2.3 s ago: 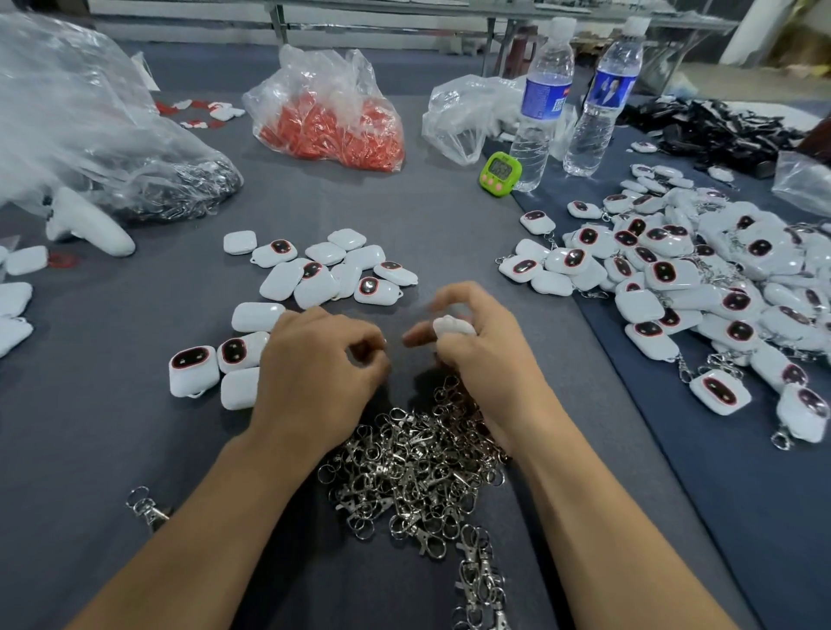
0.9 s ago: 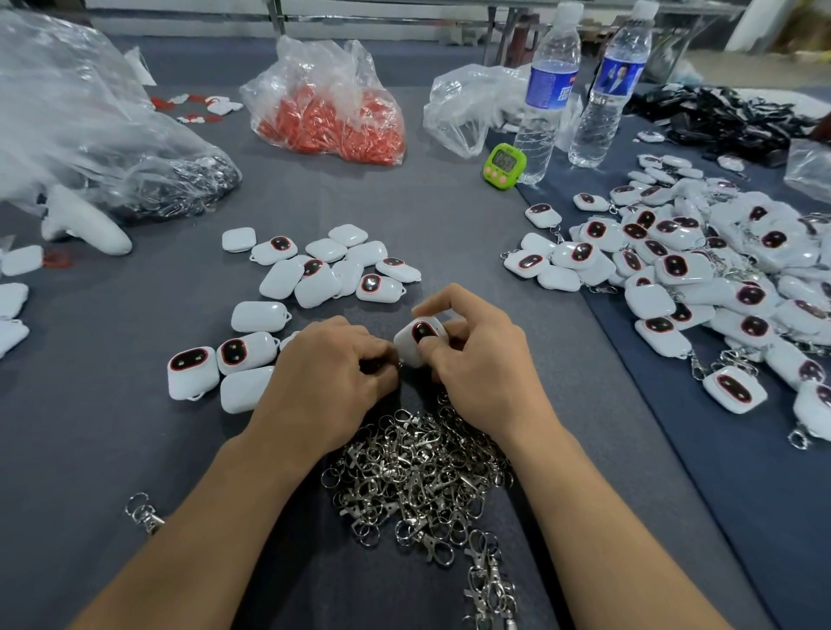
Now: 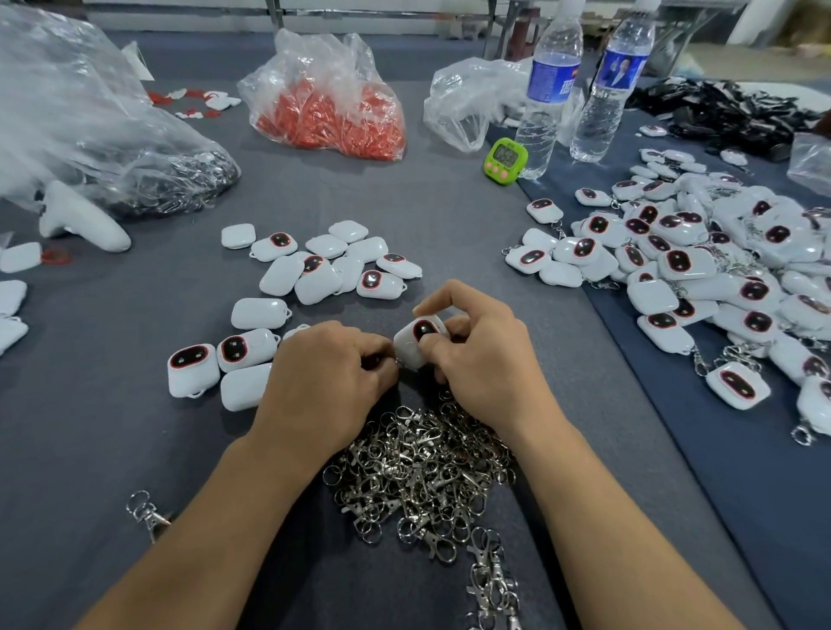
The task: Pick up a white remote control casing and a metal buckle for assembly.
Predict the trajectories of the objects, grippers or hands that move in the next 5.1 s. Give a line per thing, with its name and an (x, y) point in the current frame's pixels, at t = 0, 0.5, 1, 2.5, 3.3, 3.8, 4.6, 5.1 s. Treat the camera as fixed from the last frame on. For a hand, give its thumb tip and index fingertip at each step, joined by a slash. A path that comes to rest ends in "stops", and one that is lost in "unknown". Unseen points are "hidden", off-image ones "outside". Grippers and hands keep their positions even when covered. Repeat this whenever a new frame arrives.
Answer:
white remote control casing: (419, 340) (430, 326) (426, 324) (427, 315) (422, 317) (421, 310) (431, 315) (420, 319)
metal swivel buckle: (391, 360) (398, 339) (406, 348) (397, 330) (392, 340) (394, 322) (383, 336) (393, 326)
left hand: (399, 358)/(402, 353) (404, 345)/(409, 322) (419, 342)/(414, 332) (405, 328)/(414, 332) (402, 343)/(394, 365) (402, 324)/(414, 322) (395, 342)/(399, 331) (387, 330)/(397, 310)
right hand: (426, 332)/(418, 321) (438, 329)/(436, 309) (436, 327)/(429, 304) (432, 313)/(432, 292) (427, 310)/(424, 295) (429, 307)/(421, 290) (440, 315)/(433, 295) (431, 293)/(427, 313)

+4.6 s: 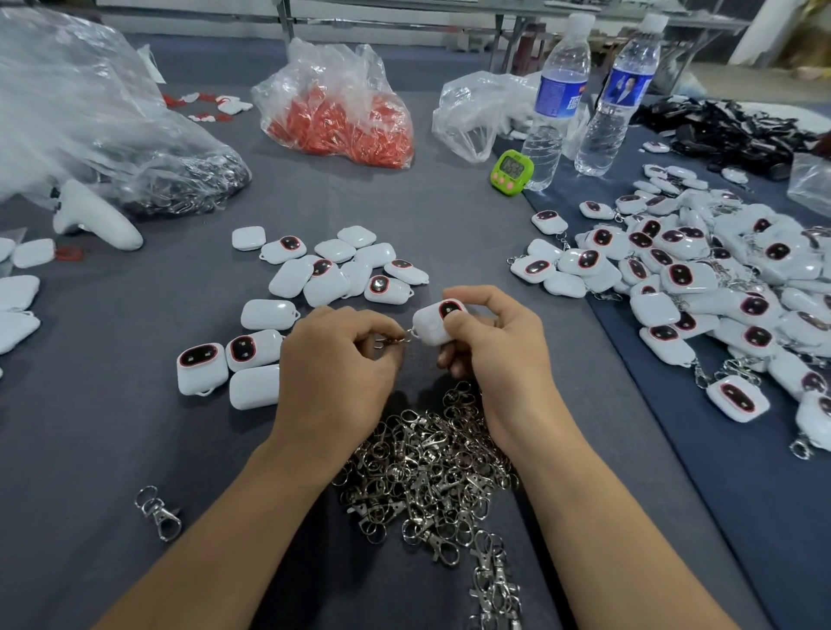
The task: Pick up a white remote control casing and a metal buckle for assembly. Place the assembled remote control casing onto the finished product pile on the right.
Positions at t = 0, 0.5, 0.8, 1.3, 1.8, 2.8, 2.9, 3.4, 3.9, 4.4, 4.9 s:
white remote control casing: (439, 321) (428, 325) (436, 319) (538, 318) (642, 317) stops
white remote control casing: hidden hidden hidden hidden hidden (406, 346) (425, 327) (475, 305) (477, 331) (493, 325) (484, 333)
white remote control casing: (253, 349) (253, 349) (253, 349) (253, 349) (286, 335) (310, 324) stops
metal swivel buckle: (391, 340) (400, 331) (410, 336) hidden hidden hidden hidden hidden hidden hidden hidden
metal swivel buckle: hidden hidden hidden hidden hidden hidden hidden (443, 393) (420, 325) (432, 325) (430, 345)
left hand: (402, 346)/(406, 335) (395, 334)/(405, 315) (407, 340)/(411, 335) (380, 348)/(377, 328) (364, 351)/(371, 296) (389, 318)/(387, 271) (406, 337)/(405, 290) (442, 390)/(441, 385) (404, 319)/(411, 311) (411, 328)/(416, 330) (424, 339)/(435, 313)
right hand: (446, 321)/(440, 301) (439, 299)/(435, 319) (445, 280)/(442, 323) (628, 244)/(559, 237) (521, 267)/(496, 271) (402, 349)/(393, 333) (432, 326)/(443, 326) (474, 322)/(484, 292) (425, 350)/(446, 330) (445, 334)/(442, 318) (420, 335)/(423, 339)

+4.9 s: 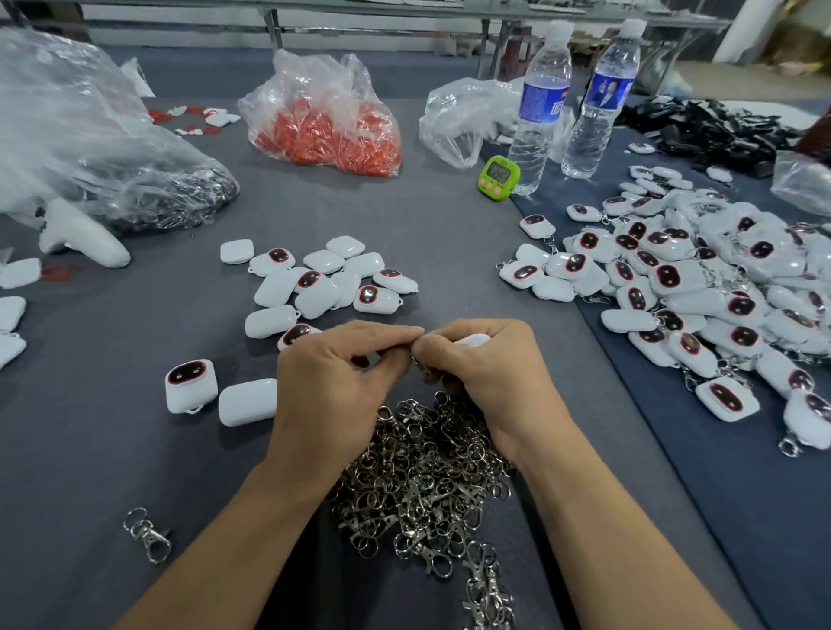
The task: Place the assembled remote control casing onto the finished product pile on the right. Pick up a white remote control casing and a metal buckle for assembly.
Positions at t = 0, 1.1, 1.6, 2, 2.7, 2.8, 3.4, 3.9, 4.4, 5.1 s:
white remote control casing: (471, 342) (456, 352) (456, 352) (466, 347) (463, 335) (440, 336) (419, 345) (422, 352) (434, 346) (451, 341)
metal swivel buckle: (418, 356) (405, 347) (406, 350) (413, 356) (375, 364) (382, 367) (392, 374) (399, 379) (408, 382) (419, 381)
left hand: (412, 350)/(421, 324) (401, 346)/(408, 324) (403, 349)/(412, 340) (410, 352)/(416, 348) (372, 366)/(365, 373) (384, 372)/(376, 376) (394, 384)/(407, 365) (399, 378)/(404, 373) (395, 378)/(401, 370) (424, 400)/(435, 387)
right hand: (407, 346)/(411, 349) (406, 352)/(404, 347) (410, 349)/(407, 351) (413, 342)/(407, 330) (441, 356)/(443, 335) (428, 363)/(418, 340) (402, 349)/(403, 335) (405, 356)/(404, 340) (423, 353)/(419, 335) (433, 347)/(442, 331)

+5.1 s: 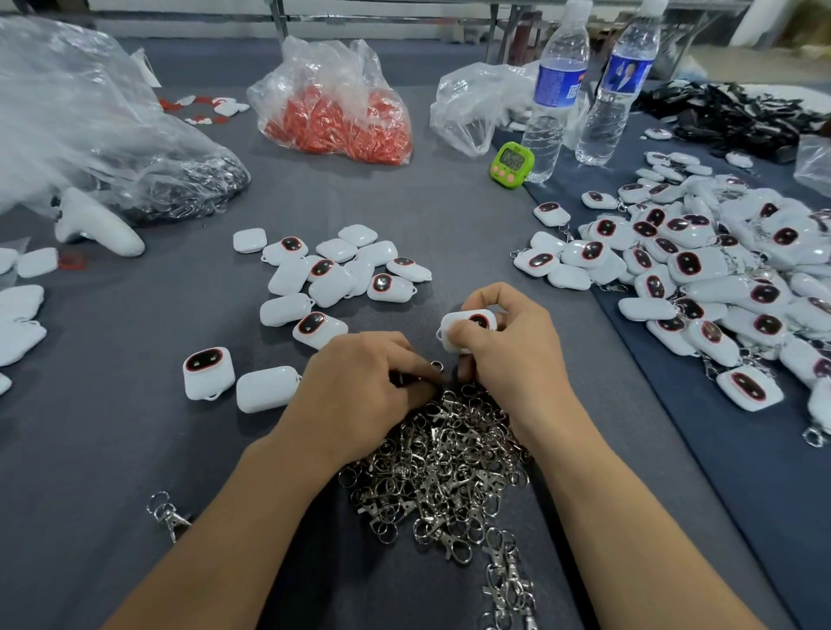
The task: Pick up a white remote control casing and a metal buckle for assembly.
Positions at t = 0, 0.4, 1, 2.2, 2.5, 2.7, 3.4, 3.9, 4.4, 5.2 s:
white remote control casing: (467, 329) (461, 341) (457, 332) (456, 339) (466, 334) (468, 335) (467, 334) (437, 342) (436, 348) (451, 340)
metal swivel buckle: (435, 369) (412, 341) (415, 331) (418, 350) (420, 353) (427, 344) (415, 346) (405, 365) (408, 365) (425, 347)
left hand: (440, 388)/(451, 375) (406, 325)/(415, 312) (408, 330)/(412, 324) (409, 339)/(421, 337) (414, 342)/(424, 329) (420, 348)/(429, 334) (403, 339)/(413, 334) (406, 366)/(409, 361) (409, 365)/(408, 365) (421, 348)/(424, 332)
right hand: (450, 335)/(459, 319) (413, 338)/(417, 335) (416, 332)/(423, 325) (419, 340)/(420, 339) (428, 334)/(425, 332) (430, 335)/(425, 333) (421, 333)/(420, 328) (425, 339)/(436, 324) (424, 345)/(418, 337) (444, 340)/(435, 326)

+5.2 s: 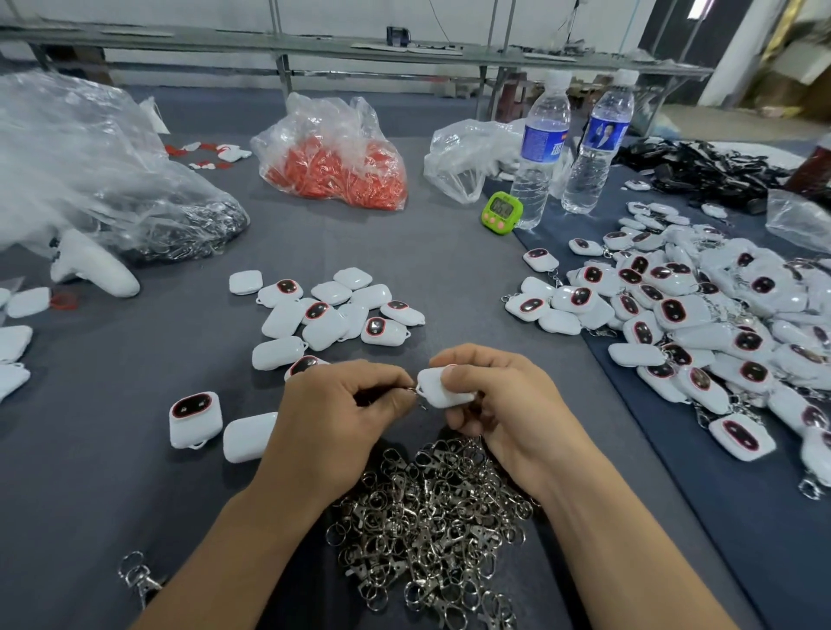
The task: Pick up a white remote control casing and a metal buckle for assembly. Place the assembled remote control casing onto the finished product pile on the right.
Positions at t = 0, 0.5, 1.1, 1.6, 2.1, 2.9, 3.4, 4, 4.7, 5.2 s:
white remote control casing: (444, 386) (436, 378) (428, 375) (440, 367) (440, 367) (445, 366) (443, 368) (616, 263) hidden hidden
white remote control casing: (305, 368) (305, 368) (305, 368) (305, 368) (305, 368) (305, 368) (305, 368) (305, 368) (382, 379) (464, 371)
metal swivel buckle: (418, 394) (409, 395) (399, 387) (418, 397) (410, 376) (413, 389) (423, 401) hidden hidden hidden
left hand: (414, 394)/(417, 378) (405, 396)/(409, 392) (394, 392)/(389, 413) (416, 377)/(427, 382) (412, 379)/(425, 376) (420, 391)/(422, 407) (430, 385)/(445, 395) (386, 387)/(399, 363) (359, 350)/(377, 347) (469, 468)/(470, 427)
right hand: (437, 385)/(428, 371) (431, 378)/(423, 363) (415, 377)/(414, 362) (438, 361)/(429, 347) (438, 362)/(447, 349) (434, 360)/(445, 343) (444, 358)/(439, 349) (580, 310)/(559, 291) (440, 384)/(435, 344) (439, 385)/(436, 385)

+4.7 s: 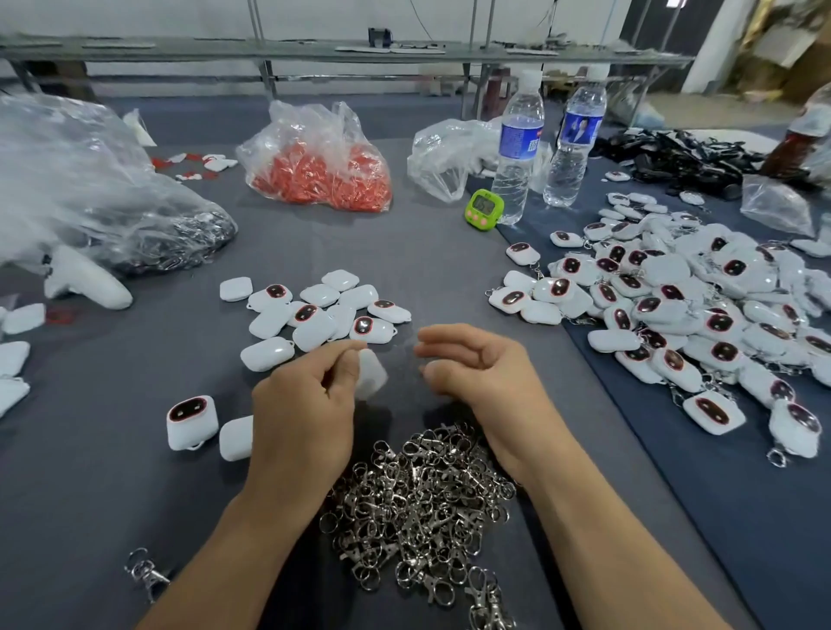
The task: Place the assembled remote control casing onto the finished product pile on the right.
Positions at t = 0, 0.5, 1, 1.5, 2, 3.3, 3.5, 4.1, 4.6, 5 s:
white remote control casing: (366, 373) (444, 362) (462, 378) (463, 377) (426, 391) (454, 368) (437, 382) (449, 375) (444, 377) (443, 372)
metal swivel buckle: hidden hidden (420, 402) (408, 395) (390, 384) (406, 382) (399, 374) (406, 388) (407, 390) (397, 391)
left hand: (346, 348)/(363, 344) (454, 454)/(455, 416) (421, 408)/(432, 406) (407, 398)/(412, 389) (385, 374)/(384, 347) (399, 369)/(405, 365) (392, 366)/(398, 363) (403, 385)/(409, 377) (401, 396)/(414, 383) (388, 389)/(395, 388)
right hand: (424, 376)/(418, 338) (425, 378)/(422, 378) (426, 389)/(440, 373) (432, 389)/(422, 380) (379, 408)/(381, 386) (408, 376)/(405, 374) (401, 383)/(401, 389) (412, 376)/(405, 378) (409, 384)/(397, 387) (403, 381)/(391, 378)

